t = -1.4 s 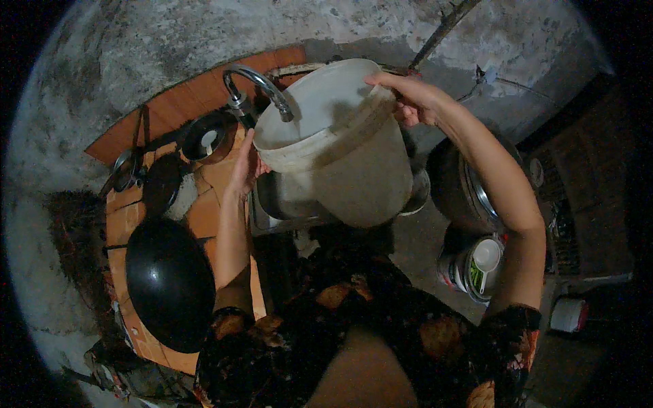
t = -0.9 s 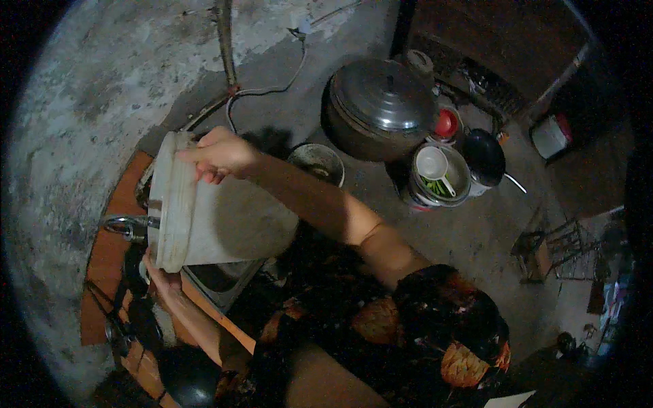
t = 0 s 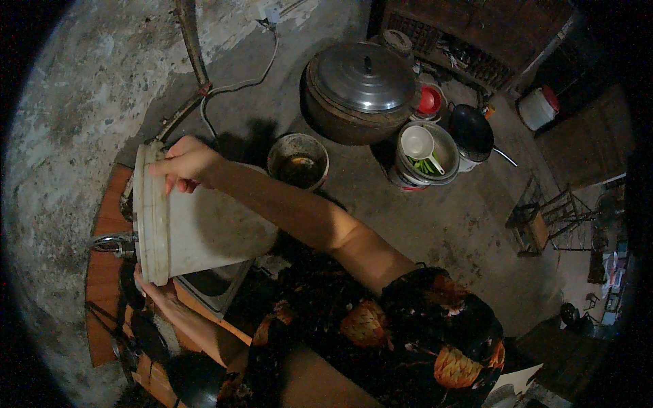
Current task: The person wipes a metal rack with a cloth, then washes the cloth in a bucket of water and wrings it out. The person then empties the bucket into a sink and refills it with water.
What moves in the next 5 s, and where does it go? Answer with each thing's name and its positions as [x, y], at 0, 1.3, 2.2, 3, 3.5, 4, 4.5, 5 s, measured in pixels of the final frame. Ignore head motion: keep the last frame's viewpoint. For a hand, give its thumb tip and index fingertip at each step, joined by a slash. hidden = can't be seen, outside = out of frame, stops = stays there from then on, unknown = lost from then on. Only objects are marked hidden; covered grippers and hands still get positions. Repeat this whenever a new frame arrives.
white plastic bucket: [199, 219] [202, 220] [202, 219] [193, 203] [195, 196] [192, 200] [186, 208] [187, 213]
left hand: [137, 267]/[143, 259] [136, 267]/[144, 255] [137, 266]/[145, 253] [165, 215]/[171, 211] [164, 196]/[173, 192] [168, 215]/[170, 217] [168, 218]/[175, 218] [177, 214]/[183, 216]
right hand: [152, 171]/[167, 179] [152, 169]/[168, 180] [156, 169]/[169, 178] [184, 128]/[188, 132] [196, 107]/[193, 114] [179, 128]/[181, 136] [172, 137]/[183, 146] [175, 137]/[190, 145]

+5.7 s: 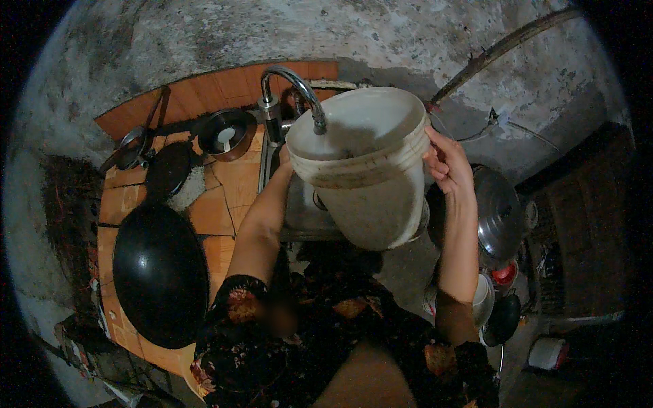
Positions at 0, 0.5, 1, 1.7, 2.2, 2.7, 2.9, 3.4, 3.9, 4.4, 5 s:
white plastic bucket: [362, 163] [366, 163] [364, 162] [359, 161] [352, 149] [358, 147] [365, 152] [360, 147] [357, 150] [357, 155] [352, 153]
left hand: [299, 140]/[301, 146] [294, 138]/[298, 143] [294, 139]/[299, 144] [297, 141]/[300, 146] [295, 147]/[300, 148] [306, 155]/[305, 155] [307, 152]/[307, 157] [304, 153]/[304, 158] [304, 146]/[306, 152] [299, 143]/[304, 150] [300, 137]/[305, 144]

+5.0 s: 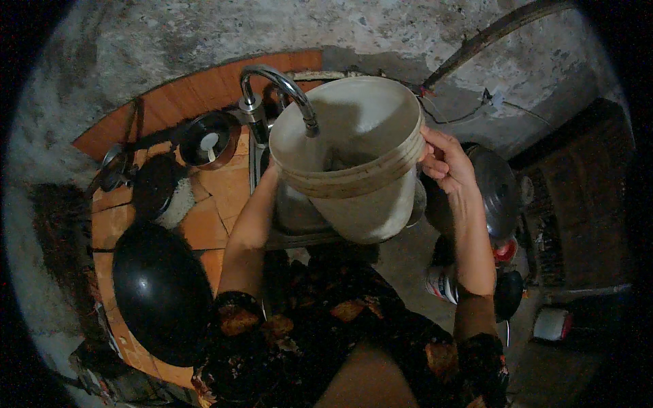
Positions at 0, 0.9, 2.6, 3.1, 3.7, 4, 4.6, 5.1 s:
white plastic bucket: [350, 156] [345, 157] [341, 156] [348, 153] [455, 212] [491, 296] [457, 388] [424, 391]
left hand: [287, 134]/[293, 140] [285, 132]/[293, 139] [280, 131]/[291, 138] [269, 131]/[284, 145] [393, 171]/[399, 171] [465, 250]/[457, 245] [467, 364]/[465, 362] [439, 375]/[437, 372]
right hand: [428, 128]/[429, 145] [420, 130]/[421, 145] [412, 129]/[414, 142] [418, 119]/[424, 139] [531, 236]/[522, 237] [519, 326]/[502, 335] outside outside

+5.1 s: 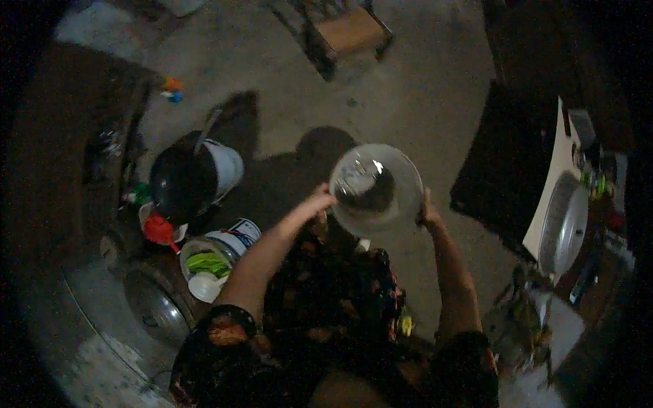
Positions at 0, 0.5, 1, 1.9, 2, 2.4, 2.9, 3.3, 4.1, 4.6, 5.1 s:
white plastic bucket: [375, 190] [353, 167] [355, 167] [355, 167] [355, 167] [355, 167] [355, 167] [355, 167] [358, 164] [365, 171] [389, 159]
gray cloth: [358, 181] [358, 181] [348, 173] [345, 189] [347, 184] [340, 197] [335, 184] [347, 185] [349, 185] [343, 183] [349, 178]
left hand: [336, 201]/[335, 191] [322, 174]/[311, 164] [339, 172]/[341, 178] [342, 155]/[347, 158] [340, 154]/[344, 156] [336, 158]/[344, 161] [340, 162]/[348, 164] [341, 188]/[339, 185] [344, 153]/[342, 147] [345, 140]/[349, 134] [397, 143]/[399, 142]
right hand: [421, 200]/[423, 190] [389, 173]/[385, 182] [351, 172]/[350, 160] [357, 169]/[357, 166] [356, 172]/[356, 165] [347, 184]/[346, 176] [337, 160]/[339, 158] [354, 168]/[352, 159] [366, 177]/[364, 178] [368, 184]/[362, 185] [378, 178]/[375, 184]

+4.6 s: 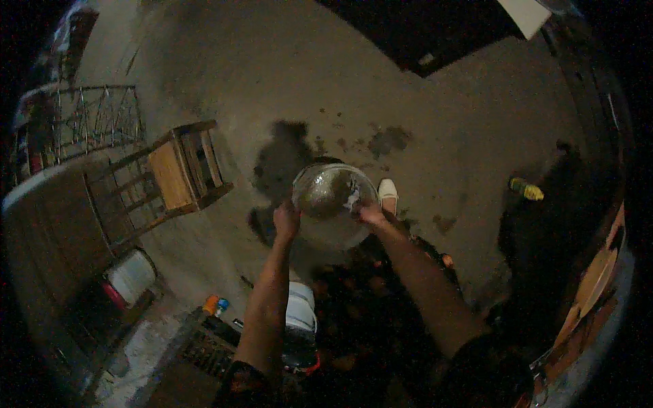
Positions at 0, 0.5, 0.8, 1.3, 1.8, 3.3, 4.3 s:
white plastic bucket: [335, 205] [327, 176] stops
gray cloth: [352, 196] [345, 189] [331, 173] [326, 155] [305, 179] [329, 160] [308, 164]
left hand: [295, 212]/[290, 204] [313, 146]/[312, 140] [309, 162]/[312, 156] [307, 160]/[307, 159] [315, 160]/[323, 175] [330, 152]/[328, 143] [314, 148]/[315, 158]
right hand: [351, 204]/[351, 209] [345, 199]/[352, 202] [342, 185]/[350, 185] [309, 162]/[323, 154] [291, 183]/[305, 177] [328, 166]/[327, 169] [313, 162]/[312, 168]

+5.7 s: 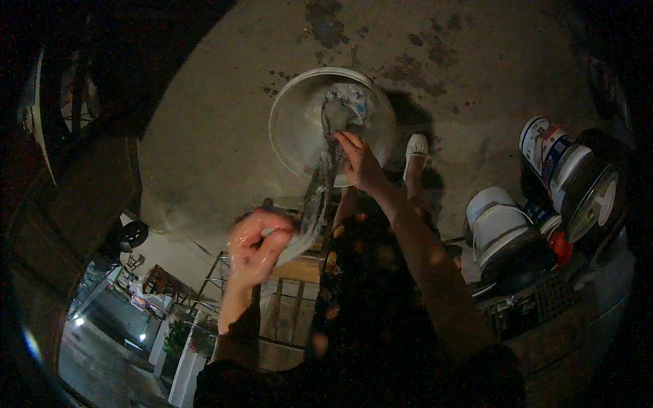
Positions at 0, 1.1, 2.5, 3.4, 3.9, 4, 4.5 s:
gray cloth: [330, 158] [321, 146] [330, 125] [324, 164] [332, 144] [333, 144] [319, 170]
left hand: [286, 225]/[287, 223] [315, 127]/[331, 128] [333, 139]/[337, 138] [298, 138]/[322, 128] [326, 123]/[330, 123] [306, 117]/[326, 118] [298, 135]/[320, 122]
right hand: [336, 161]/[339, 136] [302, 181]/[301, 170] [350, 150]/[338, 145] [336, 181]/[322, 162] [324, 169]/[337, 138] [326, 171]/[330, 141] [331, 196]/[311, 164]

